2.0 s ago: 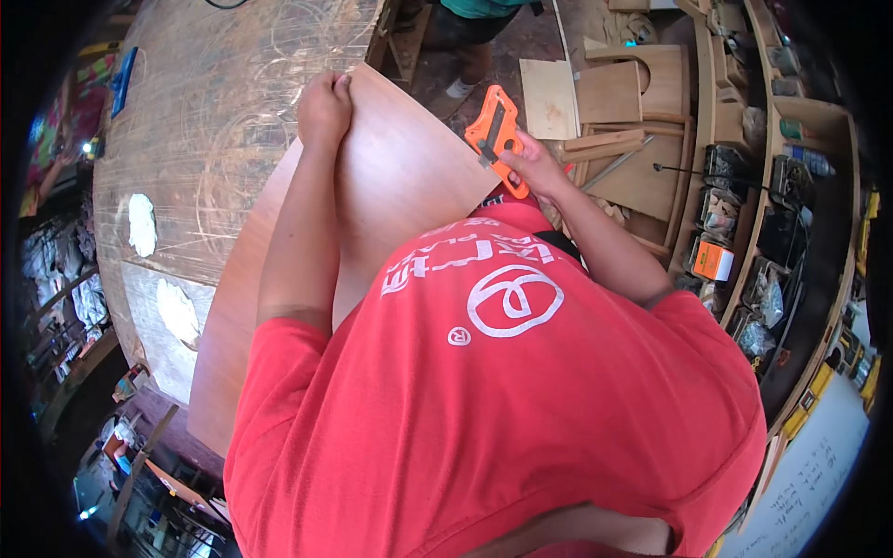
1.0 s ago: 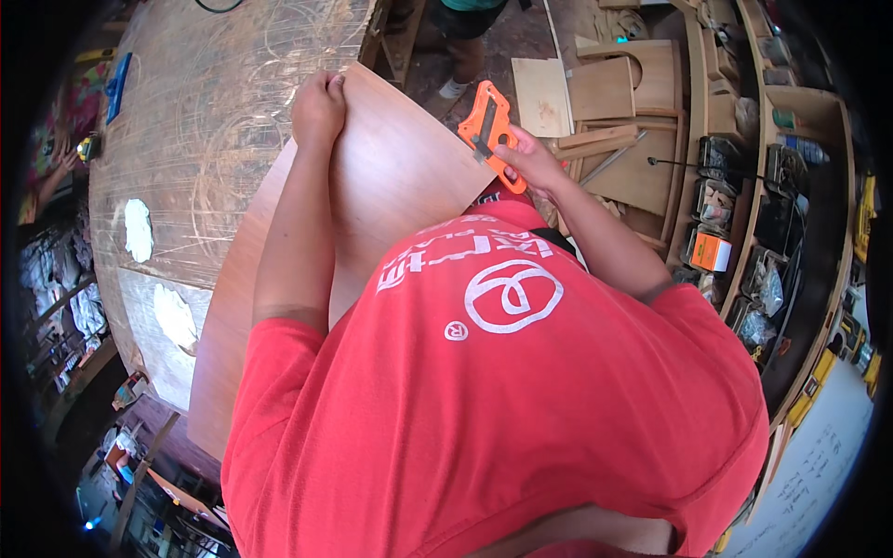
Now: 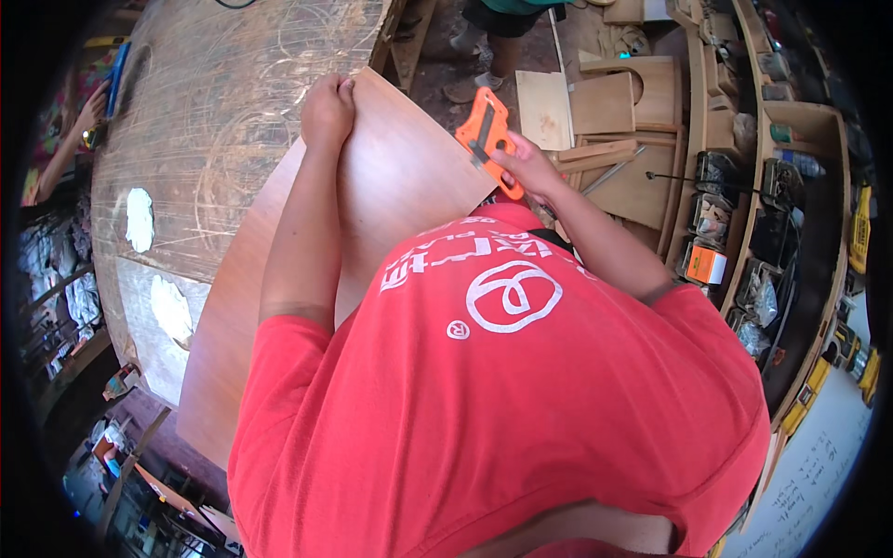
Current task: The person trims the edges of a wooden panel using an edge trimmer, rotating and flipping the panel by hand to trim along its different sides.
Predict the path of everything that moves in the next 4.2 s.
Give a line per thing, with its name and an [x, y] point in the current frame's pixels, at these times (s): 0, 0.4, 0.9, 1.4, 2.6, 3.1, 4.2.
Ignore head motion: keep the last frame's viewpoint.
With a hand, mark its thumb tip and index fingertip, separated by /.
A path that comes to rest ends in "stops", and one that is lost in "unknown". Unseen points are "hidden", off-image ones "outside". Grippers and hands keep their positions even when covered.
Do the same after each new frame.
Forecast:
long brown wooden panel: [345, 246] [347, 247] [347, 248] [347, 247] [346, 249] [346, 249] [262, 264]
orange edge trimmer: [488, 137] [496, 145] [492, 141] [507, 157] [501, 149] [505, 152] [521, 121]
left hand: [349, 77]/[343, 81] [348, 78]/[343, 81] [349, 77]/[343, 82] [348, 76]/[343, 81] [348, 77]/[342, 82] [347, 76]/[342, 81] [492, 163]/[478, 154]
right hand: [490, 151]/[490, 133] [495, 158]/[494, 140] [493, 153]/[491, 134] [506, 169]/[507, 151] [502, 162]/[499, 143] [505, 163]/[502, 147] [529, 114]/[516, 115]

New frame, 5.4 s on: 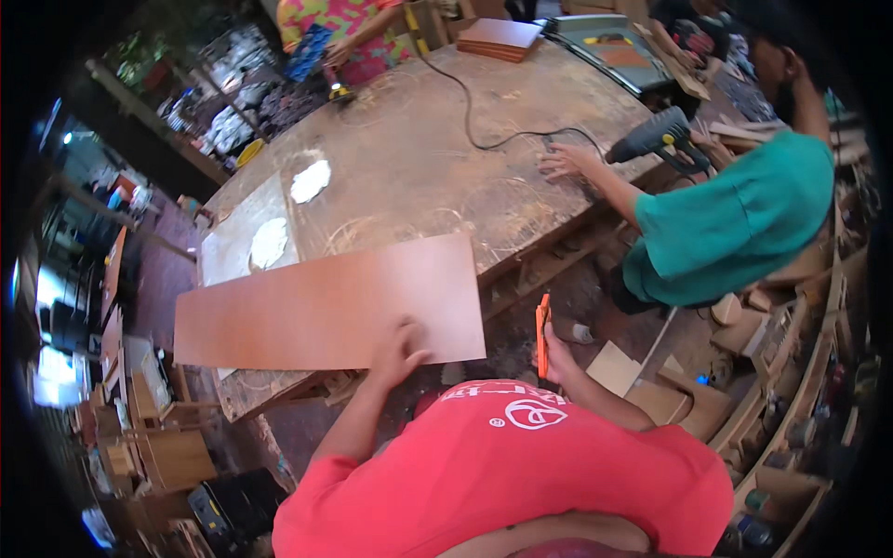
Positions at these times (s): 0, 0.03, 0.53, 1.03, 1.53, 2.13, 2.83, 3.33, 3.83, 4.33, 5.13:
long brown wooden panel: [339, 310] [336, 311] [306, 325] [340, 313] [356, 316] hidden hidden [326, 316] [341, 307] [315, 321] [236, 296]
orange edge trimmer: [543, 335] [541, 332] [577, 327] [539, 331] [507, 333] [507, 333] [504, 341] [491, 428] [514, 448] [527, 421] [571, 342]
left hand: [428, 352]/[422, 324] [412, 357]/[398, 328] [291, 386]/[267, 345] [304, 366]/[303, 329] [369, 270]/[370, 243] [373, 251]/[366, 225] [392, 249]/[379, 227] [363, 239]/[356, 221] [397, 289]/[391, 262] [386, 350]/[398, 328] [303, 288]/[331, 269]
right hand: [549, 320]/[537, 337] [547, 318]/[535, 337] [545, 321]/[535, 324] [564, 362]/[555, 366] [498, 431]/[490, 438] [493, 382]/[496, 382] [507, 352]/[512, 344] [476, 417]/[486, 414] [514, 453]/[517, 443] [543, 423]/[539, 423] [580, 341]/[577, 344]

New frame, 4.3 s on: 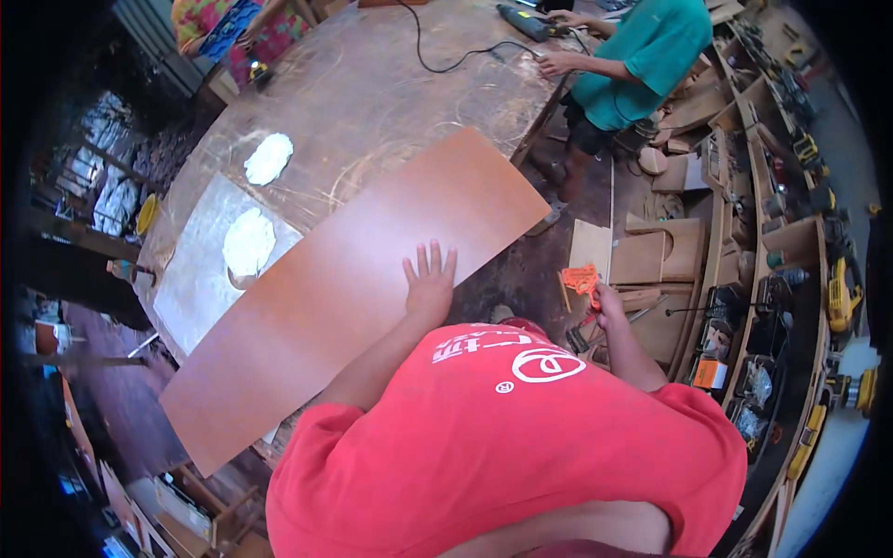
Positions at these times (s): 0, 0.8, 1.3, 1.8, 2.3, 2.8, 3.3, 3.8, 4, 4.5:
long brown wooden panel: [349, 290] [266, 283] [245, 245] [256, 249] [255, 251] [268, 233] [251, 268] [259, 248] [250, 256] [260, 293]
orange edge trimmer: [585, 283] [572, 212] [558, 202] [595, 184] [583, 141] [579, 125] [534, 93] hidden hidden hidden
left hand: [443, 276]/[448, 245] [371, 215]/[396, 181] [367, 129]/[352, 121] [254, 191]/[227, 201] [227, 223]/[200, 239] [226, 223]/[199, 239] [227, 218]/[202, 233] [217, 226]/[195, 243] [196, 228]/[185, 252] [197, 228]/[201, 259]
right hand: [596, 280]/[592, 282] [576, 210]/[575, 213] [575, 189]/[574, 185] [587, 175]/[587, 168] [570, 131]/[572, 125] [549, 113]/[554, 104] [521, 84]/[518, 83] [513, 87]/[497, 88] [519, 84]/[494, 85] [567, 112]/[542, 120]

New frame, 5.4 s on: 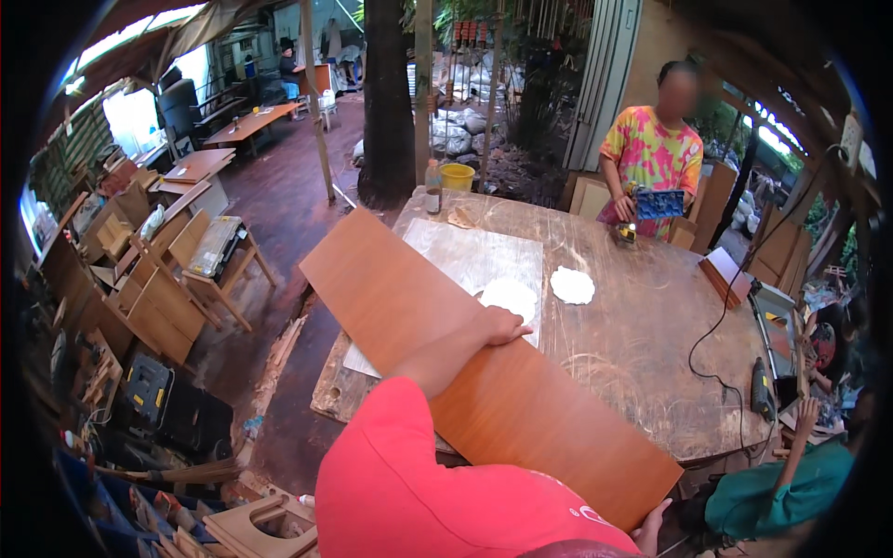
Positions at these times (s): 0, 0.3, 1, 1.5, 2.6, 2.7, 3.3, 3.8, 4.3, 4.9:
long brown wooden panel: [467, 377] [468, 371] [468, 397] [461, 395] [501, 418] [511, 420] [518, 427] [518, 427] [515, 438] [511, 448]
orange edge trimmer: hidden hidden hidden hidden [682, 474] [671, 477] [630, 485] [644, 491] [661, 472] [655, 470]
left hand: [529, 326]/[510, 329] [525, 333]/[513, 332] [511, 347]/[504, 337] [503, 346]/[498, 331] [553, 441]/[556, 419] [575, 457]/[582, 440] [618, 487]/[620, 486] [630, 482]/[629, 480] [629, 451]/[630, 436] [628, 458]/[628, 446]
right hand: [671, 494]/[649, 491] [661, 494]/[638, 493] [657, 485]/[642, 497] [659, 484]/[632, 490] [662, 490]/[678, 480] [647, 498]/[666, 488] [612, 522]/[630, 513] [639, 499]/[638, 497] [657, 471]/[656, 472] [648, 471]/[650, 472]

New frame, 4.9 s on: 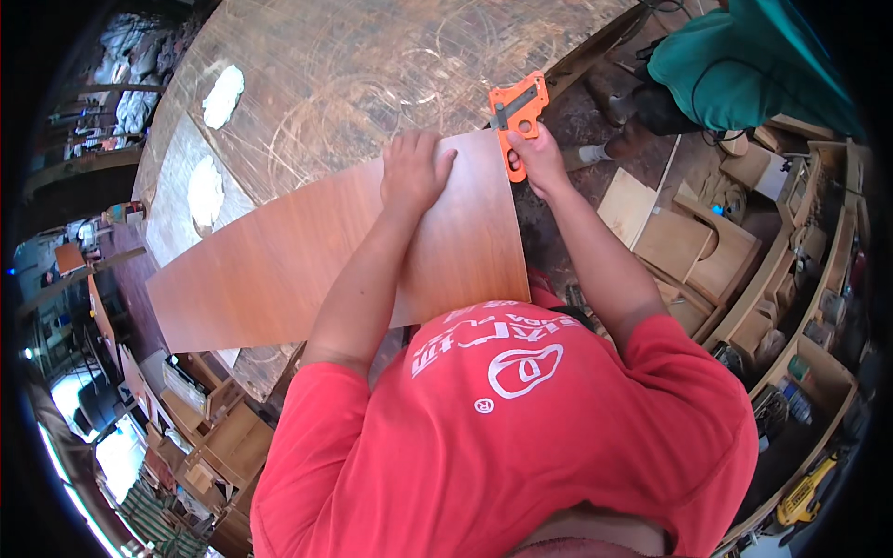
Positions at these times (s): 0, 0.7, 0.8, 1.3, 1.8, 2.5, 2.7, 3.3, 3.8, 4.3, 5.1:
orange edge trimmer: [518, 120] [514, 118] [515, 118] [515, 121] [516, 120] [520, 139] [516, 121] [520, 131] [517, 121] [526, 157] [524, 143]
right hand: [508, 130]/[515, 127] [503, 127]/[509, 125] [504, 128]/[509, 126] [505, 134]/[511, 131] [504, 130]/[511, 127] [509, 152]/[515, 146] [505, 134]/[511, 129] [507, 144]/[514, 140] [505, 133]/[511, 129] [513, 170]/[520, 163] [512, 161]/[519, 154]

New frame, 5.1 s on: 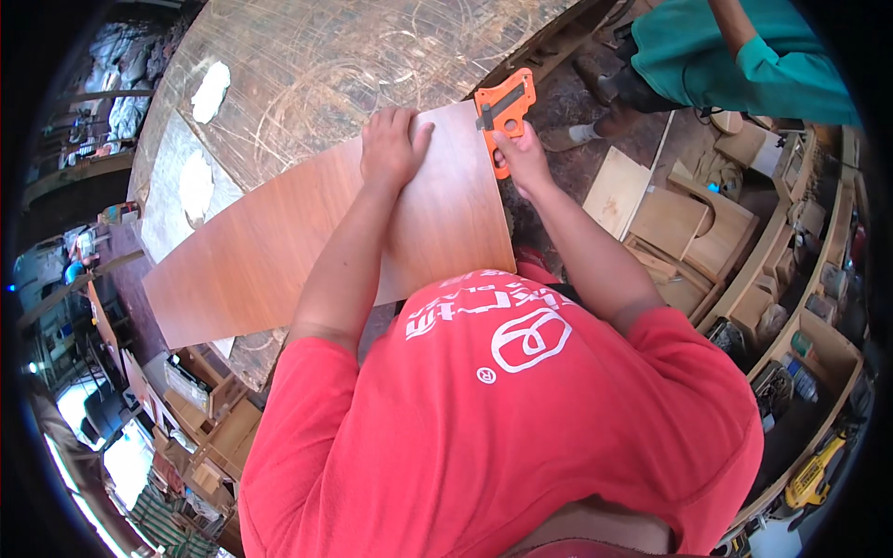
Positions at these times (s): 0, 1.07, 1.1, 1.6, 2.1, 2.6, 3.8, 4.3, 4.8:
orange edge trimmer: [504, 116] [504, 119] [505, 121] [509, 137] [528, 174] [537, 194] [539, 213] [543, 238] [545, 254]
right hand: [492, 134]/[500, 128] [495, 140]/[502, 133] [494, 139]/[502, 132] [500, 158]/[507, 149] [517, 193]/[524, 182] [526, 211]/[535, 201] [530, 233]/[538, 222] [532, 251]/[541, 240] [539, 269]/[545, 254]

